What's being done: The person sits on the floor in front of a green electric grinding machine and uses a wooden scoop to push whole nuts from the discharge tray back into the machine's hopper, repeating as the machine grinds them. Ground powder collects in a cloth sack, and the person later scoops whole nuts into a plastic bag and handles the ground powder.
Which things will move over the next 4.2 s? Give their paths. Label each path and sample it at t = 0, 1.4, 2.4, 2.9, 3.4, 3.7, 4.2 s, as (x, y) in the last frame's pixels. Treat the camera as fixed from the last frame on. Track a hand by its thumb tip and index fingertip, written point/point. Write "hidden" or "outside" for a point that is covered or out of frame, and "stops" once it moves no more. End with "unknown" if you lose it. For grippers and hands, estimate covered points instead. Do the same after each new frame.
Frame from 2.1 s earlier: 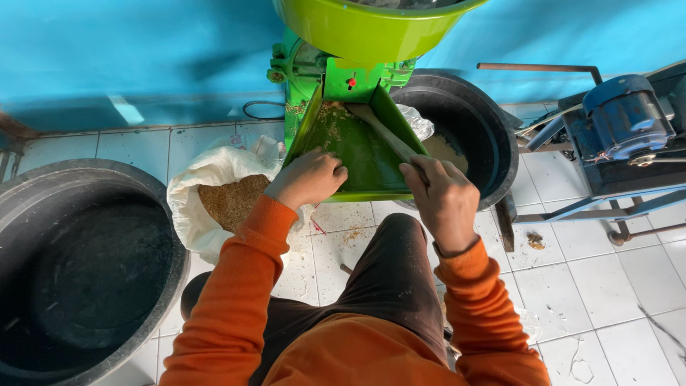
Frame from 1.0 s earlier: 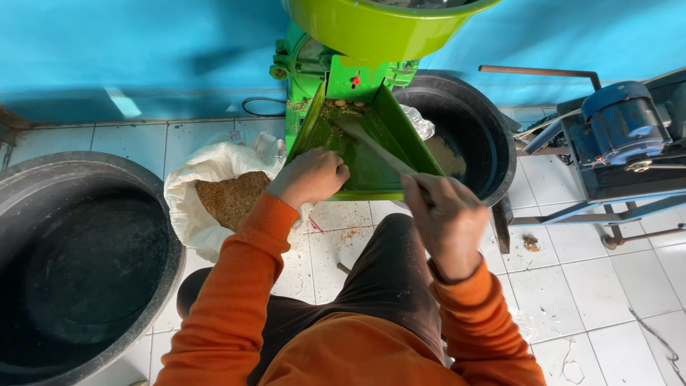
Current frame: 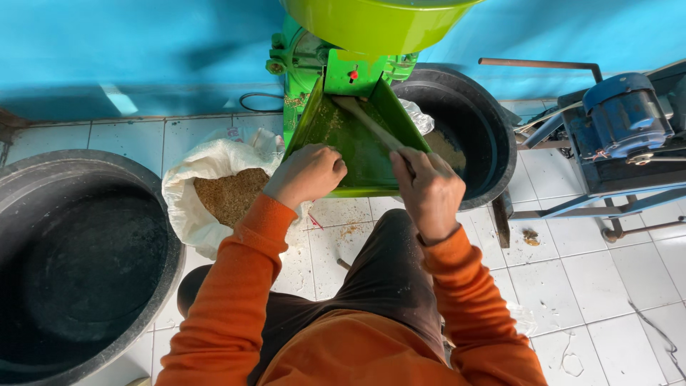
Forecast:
wooden spatula: (384, 135) (422, 164) (384, 144) (377, 142) (409, 151) (399, 142) (398, 143)
left hand: (339, 164)/(328, 173) (304, 134)/(311, 116) (323, 152)/(326, 128) (324, 155)/(327, 134) (326, 156)/(328, 139) stops
right hand: (398, 157)/(407, 155) (469, 180)/(475, 186) (390, 162)/(399, 160) (390, 161)/(398, 158) (429, 172)/(436, 169) (413, 159)/(420, 157) (419, 163)/(427, 164)

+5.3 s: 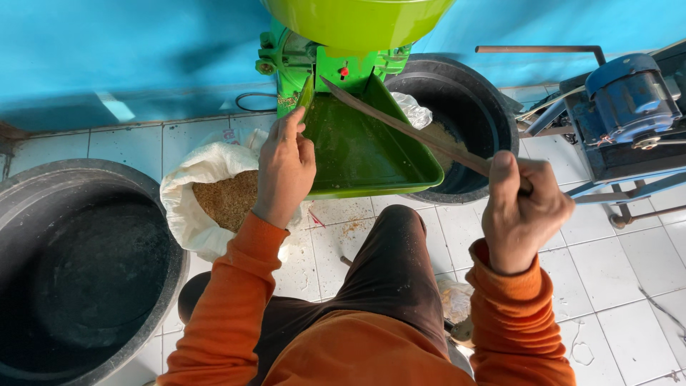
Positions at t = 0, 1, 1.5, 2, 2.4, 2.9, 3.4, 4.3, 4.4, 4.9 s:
wooden spatula: (429, 139) (628, 87) hidden hidden hidden hidden hidden hidden hidden hidden
clear plastic bag of nuts: (456, 302) (456, 302) (456, 302) (456, 302) (527, 290) (499, 304) (490, 301) (464, 317) stops
left hand: (303, 139)/(300, 109) (318, 145)/(318, 112) (321, 153)/(324, 126) unknown
right hand: (498, 155)/(496, 176) outside/(667, 159) unknown

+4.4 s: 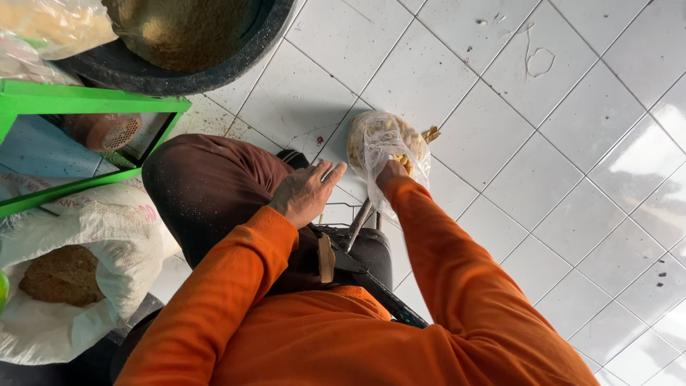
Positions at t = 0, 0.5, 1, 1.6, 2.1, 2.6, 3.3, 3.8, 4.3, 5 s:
clear plastic bag of nuts: (388, 153) (388, 153) (388, 153) (401, 112) outside (241, 135) (195, 230) (166, 206) (128, 282) (152, 318)
left hand: (323, 185)/(340, 163) (310, 178)/(319, 158) (200, 229)/(194, 214) (204, 229)/(186, 211) (333, 161)/(290, 46) (370, 206)/(360, 107) (318, 204)/(301, 96) (293, 197)/(278, 86) (318, 199)/(312, 93) (341, 195)/(344, 107)
right hand: (371, 173)/(375, 170) (437, 148)/(430, 135) (409, 206)/(398, 171) (479, 44)/(482, 25) unknown

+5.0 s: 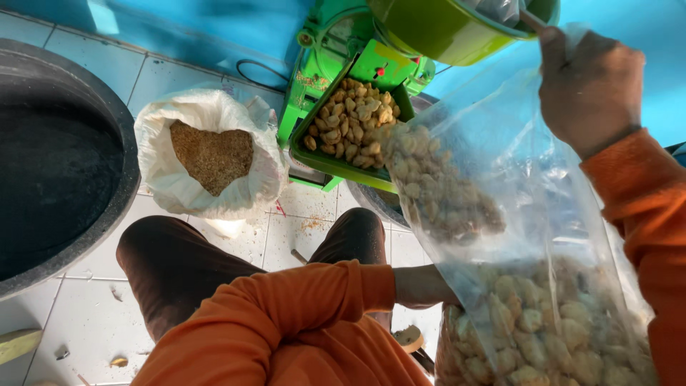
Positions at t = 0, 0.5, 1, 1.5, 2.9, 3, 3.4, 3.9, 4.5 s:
clear plastic bag of nuts: (520, 257) (514, 248) (513, 251) (500, 251) (431, 298) (423, 303) (409, 331) (418, 316) (418, 316)
left hand: (467, 304)/(486, 281) (463, 307)/(483, 288) (461, 313)/(480, 298) (445, 314)/(459, 306) (379, 132)/(377, 107) (368, 119)/(365, 93) (336, 162)/(336, 149) (337, 155)/(337, 130) (326, 142)/(315, 97)
right hand: (556, 38)/(566, 75) (565, 40)/(570, 81) (570, 56)/(569, 87) (635, 81)/(602, 122) (491, 307)/(477, 313) (472, 316)/(460, 325) (437, 313)/(443, 329) (371, 146)/(377, 118) (361, 134)/(356, 105)

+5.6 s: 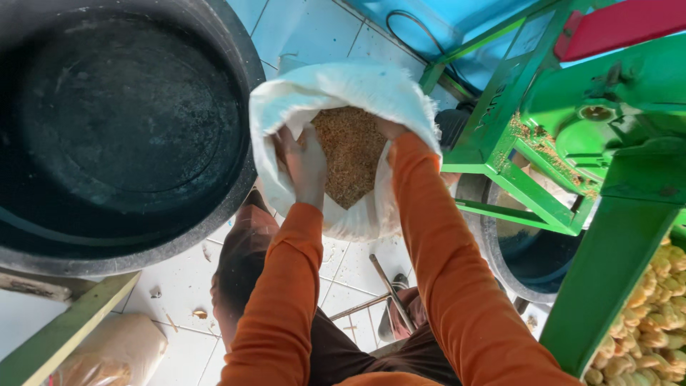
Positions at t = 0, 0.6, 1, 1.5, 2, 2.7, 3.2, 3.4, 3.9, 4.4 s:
handful of brown grain: hidden hidden (339, 151) (356, 157) (373, 167) outside (639, 328) (653, 346) stops
left hand: (310, 112)/(287, 104) (321, 135)/(308, 122) (335, 139)/(330, 125) (349, 134)/(345, 125) (355, 129)/(353, 116) (658, 164)/(635, 148) (631, 184)/(623, 157) (573, 212)/(575, 189) (500, 233)/(521, 209) (516, 279)/(515, 253)
right hand: (362, 91)/(376, 67) (333, 146)/(338, 127) (342, 137)/(338, 141) (362, 132)/(356, 124) (355, 140)/(363, 114) outside/(641, 154) (641, 175)/(631, 157) (583, 225)/(601, 194) (531, 218)/(552, 184) (549, 284)/(568, 241)

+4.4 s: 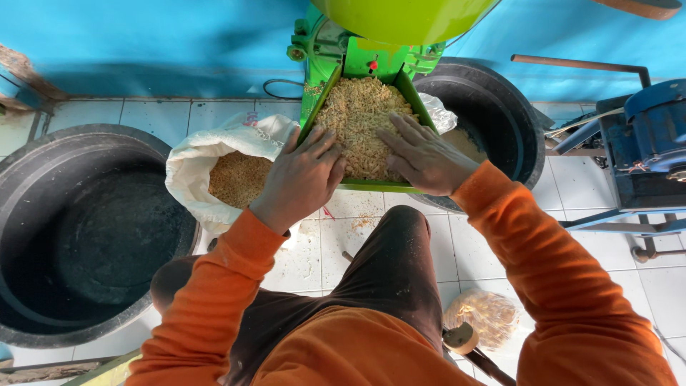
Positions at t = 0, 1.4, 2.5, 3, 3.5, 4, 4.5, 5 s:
left hand: (341, 165)/(337, 152) (198, 161)/(210, 162) (283, 230)/(287, 231) (264, 209)/(268, 207) (246, 191)/(247, 190) (244, 191)/(241, 182) (243, 186)/(240, 177) (267, 206)/(264, 200)
right hand: (389, 161)/(378, 127) (271, 211)/(253, 196) (249, 180)/(255, 176) (243, 174)/(246, 175) (247, 184)/(243, 176) (246, 181)/(246, 173) (268, 173)/(271, 170) (279, 212)/(275, 210)

